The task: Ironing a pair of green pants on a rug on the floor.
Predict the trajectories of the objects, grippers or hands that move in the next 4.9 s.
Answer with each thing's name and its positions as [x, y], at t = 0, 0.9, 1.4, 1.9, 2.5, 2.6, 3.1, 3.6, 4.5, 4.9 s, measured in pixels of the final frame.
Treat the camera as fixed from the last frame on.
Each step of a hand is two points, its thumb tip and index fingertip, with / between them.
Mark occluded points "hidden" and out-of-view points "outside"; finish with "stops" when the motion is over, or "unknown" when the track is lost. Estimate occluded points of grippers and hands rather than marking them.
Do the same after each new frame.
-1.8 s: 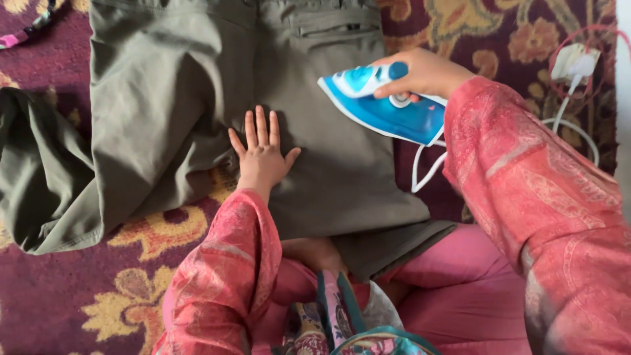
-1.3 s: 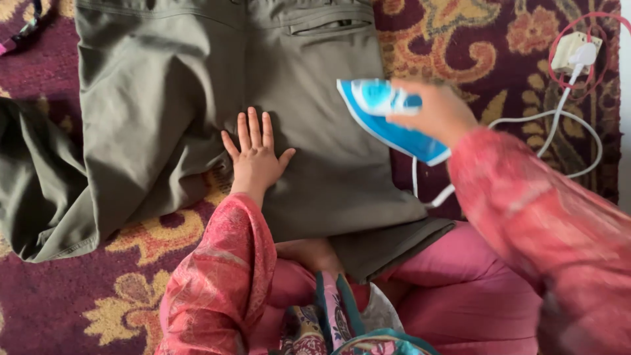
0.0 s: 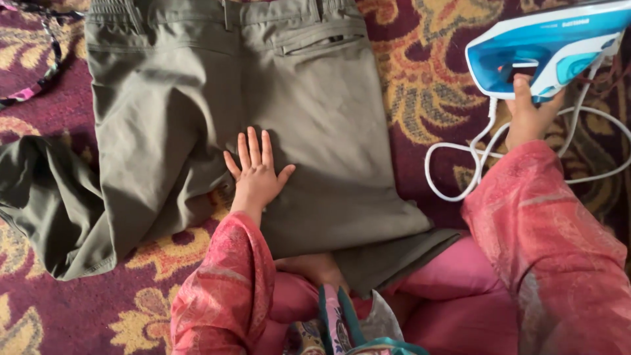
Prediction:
blue and white steam iron: [537, 54] [540, 58] [540, 58] [540, 58] [540, 58] [540, 58] [539, 52] [410, 116] [413, 113] [343, 116]
olive green pants: [227, 128] [227, 128] [231, 133] [255, 167] [257, 168] [245, 161] stops
left hand: [294, 166]/[263, 132] [294, 168]/[267, 134] [295, 171]/[267, 137] [307, 154]/[293, 160] [336, 130]/[326, 89] [334, 130]/[323, 88] [305, 167]/[281, 135] [304, 173]/[287, 137] stops
right hand: [521, 78]/[557, 69] [367, 59]/[382, 65] [375, 149]/[380, 140] [397, 140]/[399, 145] [368, 121]/[369, 101] [369, 121]/[370, 98] [494, 86]/[544, 90] [412, 116]/[439, 88] [420, 118]/[439, 93] [358, 118]/[379, 87]

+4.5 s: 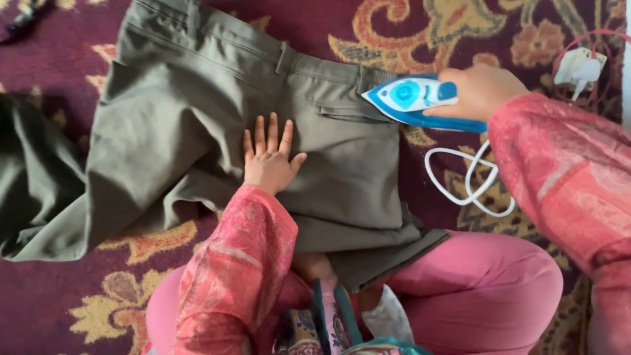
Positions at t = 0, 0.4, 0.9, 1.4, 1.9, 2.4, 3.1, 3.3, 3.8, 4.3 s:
blue and white steam iron: [426, 103] [364, 96] [340, 83] [336, 87] [423, 54] [512, 28] [519, 29] stops
olive green pants: [240, 143] [240, 143] [240, 143] [240, 143] [240, 143] [240, 143] [227, 128] [226, 128] [120, 85] [284, 193]
left hand: [304, 154]/[288, 121] [305, 156]/[288, 120] [305, 157]/[289, 120] [306, 158]/[289, 120] [306, 158]/[289, 121] [302, 156]/[284, 118] [208, 169]/[190, 192] [216, 167]/[209, 171] [272, 136]/[247, 112] [248, 273]/[254, 263]
right hand: [425, 111]/[444, 89] [369, 103]/[391, 75] [342, 93]/[362, 63] [338, 99]/[354, 69] [412, 43]/[449, 29] [489, 47]/[506, 45] [377, 148]/[381, 143] [347, 198]/[346, 190] [408, 267]/[422, 243] [347, 272]/[346, 233]

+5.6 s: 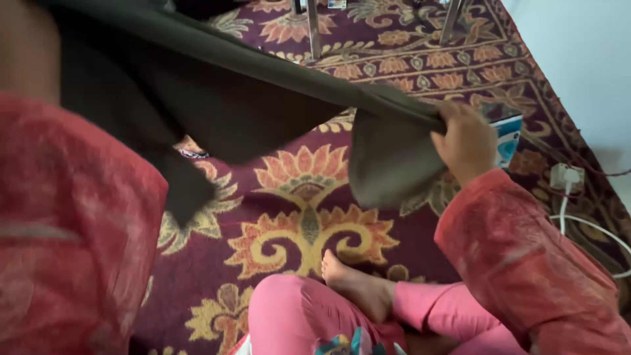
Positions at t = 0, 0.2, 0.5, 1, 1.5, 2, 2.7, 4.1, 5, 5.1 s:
olive green pants: [242, 89] [252, 96] [277, 174] [285, 176] [285, 182] [275, 179] [268, 159] [299, 177] [289, 182] [289, 182]
left hand: [49, 44]/[56, 17] [126, 142]/[119, 113] [244, 226]/[242, 232] [290, 209]/[300, 220] [275, 202]/[276, 216] [258, 206]/[258, 214] [268, 189]/[263, 188] [435, 222]/[424, 215] [405, 228]/[408, 217] [394, 239]/[399, 216]
right hand: [437, 126]/[439, 118] [455, 129]/[443, 123] [420, 247]/[420, 241] [449, 222]/[469, 239] [492, 265]/[494, 268] [378, 153]/[380, 158] [367, 145]/[366, 141] [461, 188]/[458, 183] [439, 189]/[431, 179] [407, 203]/[403, 195]

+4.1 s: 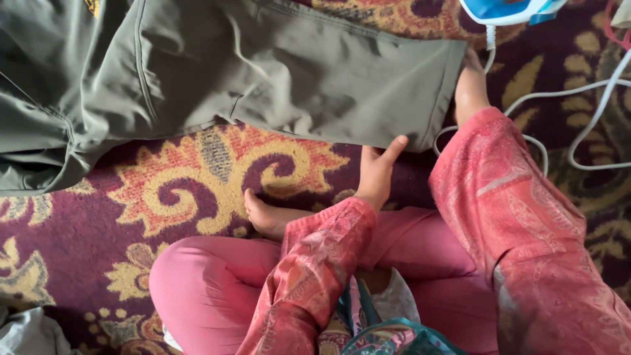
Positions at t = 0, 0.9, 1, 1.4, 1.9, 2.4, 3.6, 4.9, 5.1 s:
olive green pants: [182, 69] [177, 73] [177, 73] [177, 73] [167, 83] [175, 76] [188, 76] stops
left hand: [404, 137]/[389, 120] [357, 153]/[361, 135] [344, 161]/[350, 127] [198, 120]/[184, 101] [188, 120]/[187, 124] [198, 121]/[201, 127] [266, 128]/[249, 93] [322, 61]/[309, 20] [327, 59]/[303, 24]
right hand: [456, 55]/[453, 43] [416, 78]/[404, 61] [361, 107]/[354, 93] [398, 94]/[401, 71] [345, 136]/[342, 130] [292, 132]/[285, 110] outside [448, 127]/[458, 95] [480, 175]/[475, 165]

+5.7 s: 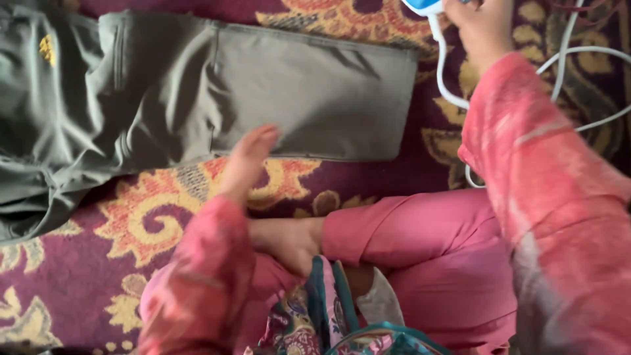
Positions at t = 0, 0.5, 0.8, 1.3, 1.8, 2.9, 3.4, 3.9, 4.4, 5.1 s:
blue and white steam iron: [426, 6] [393, 149] [381, 147] [345, 147] [300, 148] [268, 150] [290, 120] [313, 123] [289, 87] [289, 93]
olive green pants: [158, 99] [167, 100] [171, 100] [173, 100] [173, 102] [164, 107] [152, 104] stops
left hand: [271, 142]/[279, 131] [203, 145]/[208, 157] [201, 147]/[204, 160] [202, 145]/[203, 156] [202, 147]/[203, 157] [205, 146]/[207, 156] [220, 151]/[220, 156] [275, 166]/[255, 135] [276, 168]/[256, 134] [237, 150]/[235, 139]
right hand: outside [387, 163]/[402, 137] [376, 161]/[392, 139] [337, 164]/[351, 142] [284, 162]/[302, 138] [250, 169]/[269, 148] [268, 133]/[290, 102] [294, 135]/[317, 111] [268, 95]/[287, 62] [261, 104]/[282, 86]

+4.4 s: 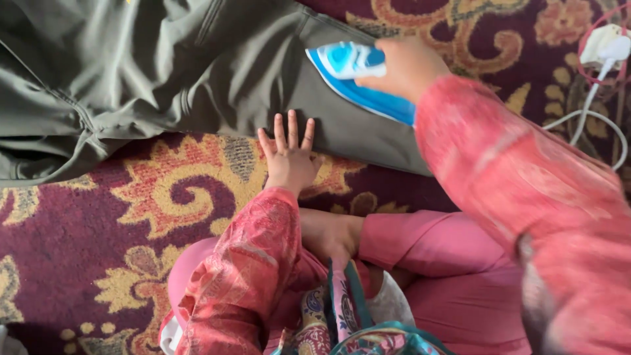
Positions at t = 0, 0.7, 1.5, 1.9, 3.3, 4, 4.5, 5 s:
blue and white steam iron: [365, 82] [366, 87] [430, 90] [427, 105] [463, 108] [511, 103] [536, 2] [540, 8]
left hand: [323, 157]/[312, 120] [293, 131]/[291, 120] [324, 134]/[310, 101] [323, 133]/[310, 101] [324, 133]/[310, 99] [322, 133]/[309, 100] [321, 132]/[308, 97] [322, 162]/[316, 108]
right hand: [358, 83]/[379, 57] [352, 90]/[372, 78] [419, 81]/[450, 67] [422, 112]/[443, 91] [459, 109]/[487, 87] [502, 92]/[532, 91] outside [454, 81]/[469, 74]

